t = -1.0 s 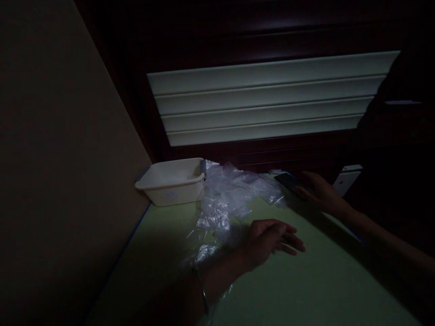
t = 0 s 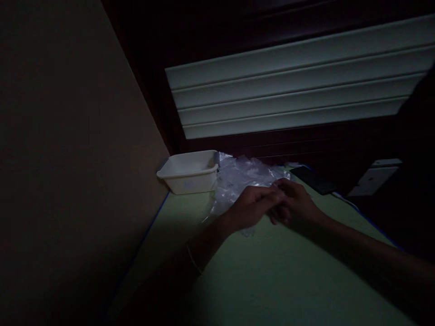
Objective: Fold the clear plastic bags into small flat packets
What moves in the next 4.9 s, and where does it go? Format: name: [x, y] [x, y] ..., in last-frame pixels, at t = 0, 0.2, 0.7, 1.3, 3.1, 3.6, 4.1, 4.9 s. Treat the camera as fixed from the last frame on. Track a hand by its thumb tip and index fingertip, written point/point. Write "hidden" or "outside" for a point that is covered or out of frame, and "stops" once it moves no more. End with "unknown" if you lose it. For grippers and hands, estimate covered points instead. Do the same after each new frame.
clear plastic bag: [262, 201] [269, 189] [265, 191] [266, 205] [273, 218] [270, 220] [273, 217] [270, 211]
left hand: [287, 195]/[292, 211] [273, 196]/[271, 203] [268, 199]/[264, 201] [265, 201]/[262, 194] unknown

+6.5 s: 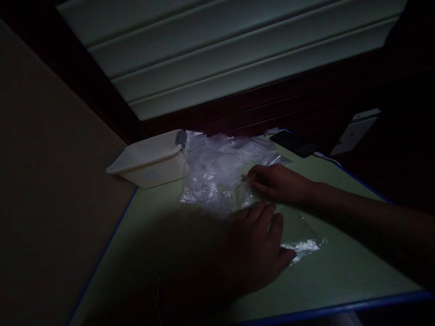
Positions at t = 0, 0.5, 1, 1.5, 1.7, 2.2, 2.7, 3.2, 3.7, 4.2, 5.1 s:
clear plastic bag: [284, 226] [287, 233] [279, 232] [280, 233] [279, 230] [281, 232] [279, 233] stops
left hand: [298, 255]/[287, 220] [311, 292]/[291, 229] [249, 216]/[249, 208] [249, 221]/[250, 208] [249, 216]/[247, 211] [250, 227]/[248, 201] [249, 229]/[249, 195] [249, 230]/[249, 193] [248, 230]/[248, 191] [248, 231]/[248, 190] [246, 233]/[248, 193]
right hand: [254, 184]/[248, 178] [252, 191]/[247, 176] [258, 176]/[255, 175] [260, 198]/[256, 190] [260, 196]/[258, 194] [259, 180]/[261, 183] [261, 186]/[261, 186] [261, 185]/[255, 184] [258, 183]/[260, 184] [259, 185]/[256, 177] [261, 164]/[261, 158]

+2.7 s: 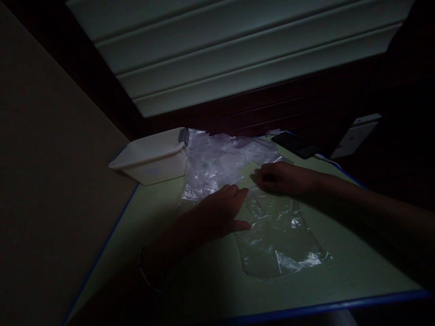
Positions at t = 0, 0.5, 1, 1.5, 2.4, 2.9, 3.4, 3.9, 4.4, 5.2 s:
left hand: [249, 227]/[250, 194] [248, 228]/[249, 192] [248, 228]/[249, 190] [248, 230]/[249, 189] [246, 231]/[249, 192] [271, 230]/[264, 195] [266, 226]/[261, 199] [247, 208]/[246, 196] [252, 220]/[250, 210] [219, 184]/[213, 181]
right hand: [262, 186]/[262, 186] [261, 185]/[256, 184] [259, 183]/[260, 184] [260, 184]/[257, 176] [262, 164]/[262, 158] [262, 171]/[258, 159] [259, 170]/[252, 161] [255, 174]/[255, 176] [255, 176]/[258, 181] [256, 199]/[251, 202]

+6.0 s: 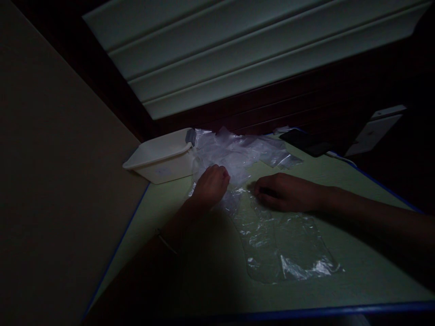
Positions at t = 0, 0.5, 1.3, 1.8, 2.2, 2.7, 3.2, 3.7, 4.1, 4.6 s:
left hand: [227, 177]/[227, 180] [228, 181]/[226, 178] [235, 181]/[235, 183] [249, 184]/[248, 186] [243, 185]/[248, 184] [225, 182]/[226, 179] [212, 190]/[208, 193] [216, 193]/[213, 193] [232, 188]/[225, 195] [250, 189]/[244, 197]

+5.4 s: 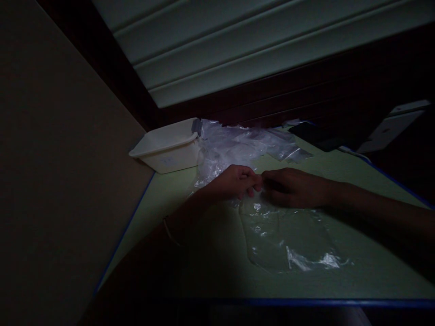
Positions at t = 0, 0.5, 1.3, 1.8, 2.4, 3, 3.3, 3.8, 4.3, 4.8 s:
left hand: [262, 179]/[259, 186] [257, 166]/[258, 177] [252, 188]/[259, 181] [255, 194]/[259, 185] [249, 197]/[257, 179] [257, 195]/[262, 196] [258, 200]/[265, 198] [259, 200]/[268, 201] [259, 198]/[271, 198] [293, 228]/[308, 214]
right hand: [271, 194]/[266, 192] [265, 188]/[270, 194] [268, 189]/[273, 195] [265, 188]/[274, 195] [265, 189]/[262, 181] [268, 192]/[262, 183] [269, 170]/[268, 167] [318, 175]/[348, 195] [311, 185]/[319, 193] [305, 183]/[311, 192]

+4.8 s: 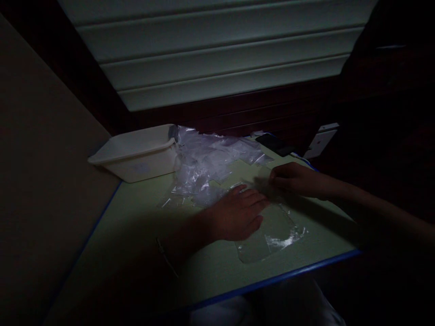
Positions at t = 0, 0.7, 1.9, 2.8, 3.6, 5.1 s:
clear plastic bag: [265, 225] [259, 224] stops
left hand: [264, 219]/[274, 206] [244, 196]/[249, 199] [242, 184]/[238, 193] [234, 194]/[240, 192] [235, 197]/[242, 198] [234, 198]/[243, 195]
right hand: [270, 181]/[275, 188] [259, 188]/[267, 192] [261, 190]/[267, 195] [249, 200]/[258, 203] [287, 199]/[272, 193] [280, 216]/[259, 198]

